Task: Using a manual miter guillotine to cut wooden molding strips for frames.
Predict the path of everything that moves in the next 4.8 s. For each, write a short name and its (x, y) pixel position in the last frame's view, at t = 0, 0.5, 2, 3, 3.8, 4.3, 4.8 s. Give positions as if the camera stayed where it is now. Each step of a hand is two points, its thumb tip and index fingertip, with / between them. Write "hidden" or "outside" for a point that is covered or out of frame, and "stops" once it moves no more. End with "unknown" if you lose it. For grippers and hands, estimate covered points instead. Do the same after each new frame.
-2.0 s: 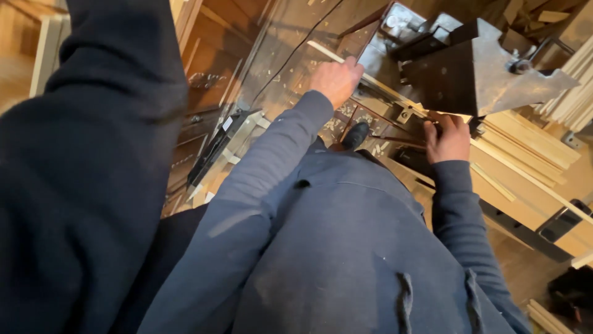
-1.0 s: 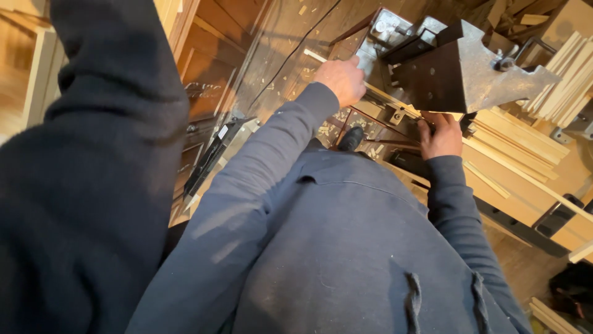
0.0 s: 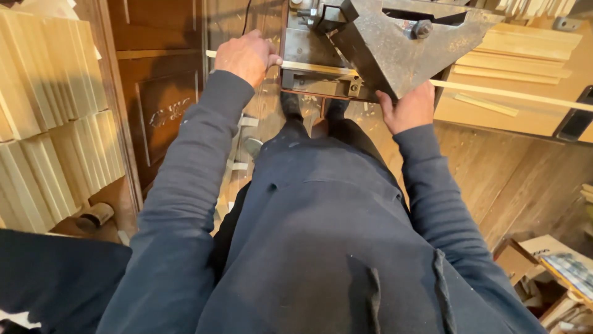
long thin wooden strip: (437, 83) (453, 86) (456, 85) (467, 86) (476, 92) stops
left hand: (281, 59)/(271, 57) (282, 61)/(275, 60) (314, 52)/(317, 47) (315, 58)/(319, 35) (326, 63)/(322, 41) (320, 57)/(321, 40) (318, 65)/(325, 42)
right hand: (378, 97)/(390, 71) (325, 111)/(328, 76) (326, 105)/(330, 76) (321, 100)/(327, 72) (333, 62)/(332, 56) (328, 60)/(324, 58) (333, 58)/(330, 64)

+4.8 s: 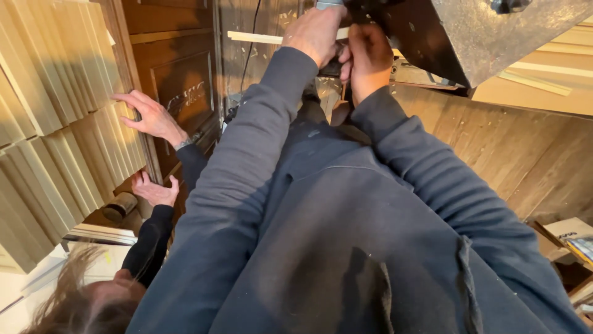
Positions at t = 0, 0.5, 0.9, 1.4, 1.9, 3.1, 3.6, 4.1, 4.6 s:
long thin wooden strip: (519, 65) (528, 71) (511, 69) (513, 71) (512, 68) (512, 65) (507, 64) (501, 63) (493, 65)
short wooden offcut: hidden (385, 123) (414, 120) (414, 119) (405, 124) (398, 134) (400, 136) hidden hidden
left hand: (335, 40)/(343, 13) (340, 51)/(348, 40) (332, 59)/(342, 45) (332, 58)/(342, 40) (333, 56)/(341, 40) (331, 56)/(351, 43) (326, 56)/(347, 43) (323, 56)/(343, 42) (335, 52)/(343, 39)
right hand: (353, 31)/(348, 39) (400, 117)/(400, 122) (431, 116)/(433, 120) (430, 116)/(431, 120) (422, 118)/(422, 119) (412, 124)/(417, 128) (413, 124)/(417, 131) (366, 119)/(367, 91) (353, 100)/(361, 51)

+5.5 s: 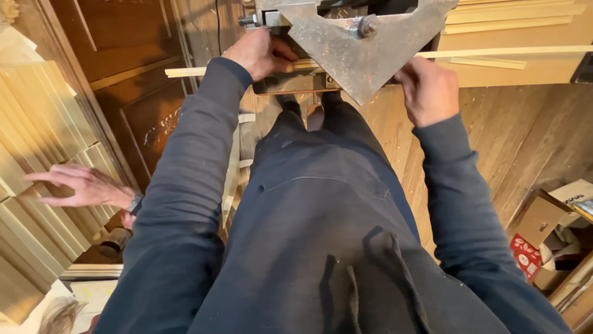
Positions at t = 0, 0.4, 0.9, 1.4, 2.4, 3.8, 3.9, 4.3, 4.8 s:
long thin wooden strip: (426, 55) (443, 57) (437, 56) (437, 56) (432, 57) (433, 55) (432, 59) (446, 55) (432, 54)
right hand: (399, 75)/(397, 66) (383, 52)/(387, 40) (376, 69)/(376, 48) (373, 78)/(370, 50) (372, 69)/(372, 53) (366, 69)/(371, 50) (367, 68)/(372, 47) (369, 69)/(377, 46) (366, 74)/(367, 58)

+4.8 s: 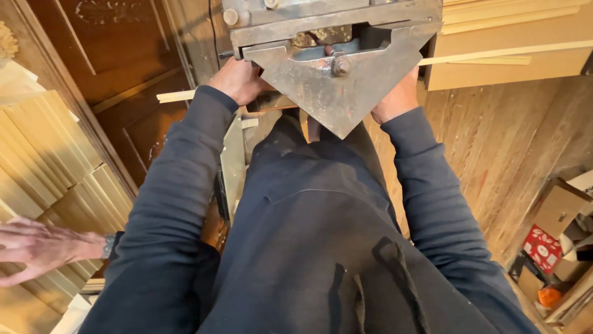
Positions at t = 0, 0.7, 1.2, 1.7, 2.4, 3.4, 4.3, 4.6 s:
long thin wooden strip: (424, 62) (433, 63) (479, 58) (485, 60) (415, 63) stops
left hand: (275, 83)/(277, 64) (281, 84)/(282, 71) (286, 83)/(287, 71) (284, 85)/(285, 71) (277, 81)/(279, 68) stops
right hand: (360, 83)/(360, 67) (358, 81)/(366, 64) (364, 90)/(372, 71) (366, 89)/(372, 72) (355, 84)/(359, 65) (365, 80)/(366, 61) (359, 82)/(357, 68) (356, 81)/(355, 68)

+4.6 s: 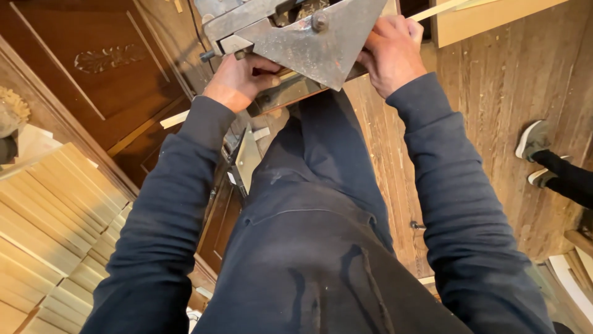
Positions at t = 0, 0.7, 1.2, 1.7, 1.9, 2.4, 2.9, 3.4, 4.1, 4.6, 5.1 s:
long thin wooden strip: (415, 18) (414, 29) (416, 36) (413, 26) (414, 29) (409, 28) (409, 28) (431, 30) (407, 41) (419, 31) (434, 28)
left hand: (275, 81)/(274, 68) (275, 82)/(274, 67) (273, 74)/(276, 65) (278, 79)/(277, 67) (278, 83)/(277, 70) (276, 82)/(276, 70) (277, 83)/(277, 70) (272, 87)/(276, 75) (278, 90)/(280, 80) stops
right hand: (356, 58)/(352, 44) (367, 61)/(358, 51) (365, 64)/(358, 45) (369, 59)/(363, 39) (364, 60)/(360, 39) (359, 60)/(352, 40) (356, 64)/(349, 44) (372, 50)/(361, 38) (402, 50)/(402, 39) (383, 83)/(380, 91) (332, 81)/(327, 92)

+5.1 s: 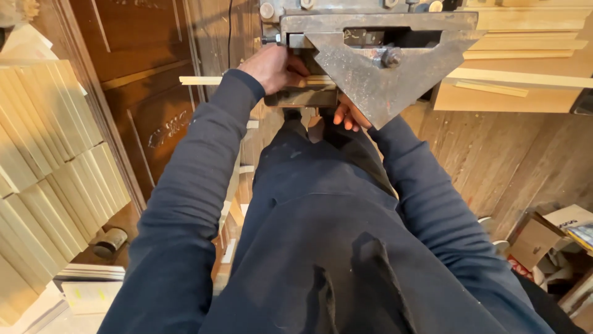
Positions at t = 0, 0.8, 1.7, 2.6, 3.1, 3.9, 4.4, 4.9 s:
long thin wooden strip: (454, 73) (467, 74) (483, 81) (469, 77) (450, 70) (475, 69) (492, 63) (479, 72)
short wooden offcut: hidden (433, 91) hidden hidden (501, 51) hidden hidden hidden
left hand: (300, 83)/(303, 73) (303, 82)/(304, 71) (304, 81)/(307, 70) (304, 81)/(307, 72) (308, 82)/(309, 70) (314, 84)/(313, 71) stops
right hand: (347, 92)/(337, 101) (431, 90)/(432, 65) (427, 64)/(429, 58) (428, 47)/(454, 36) (507, 26)/(512, 30) (424, 44)/(441, 30) (424, 59)/(439, 47) (428, 60)/(442, 49)

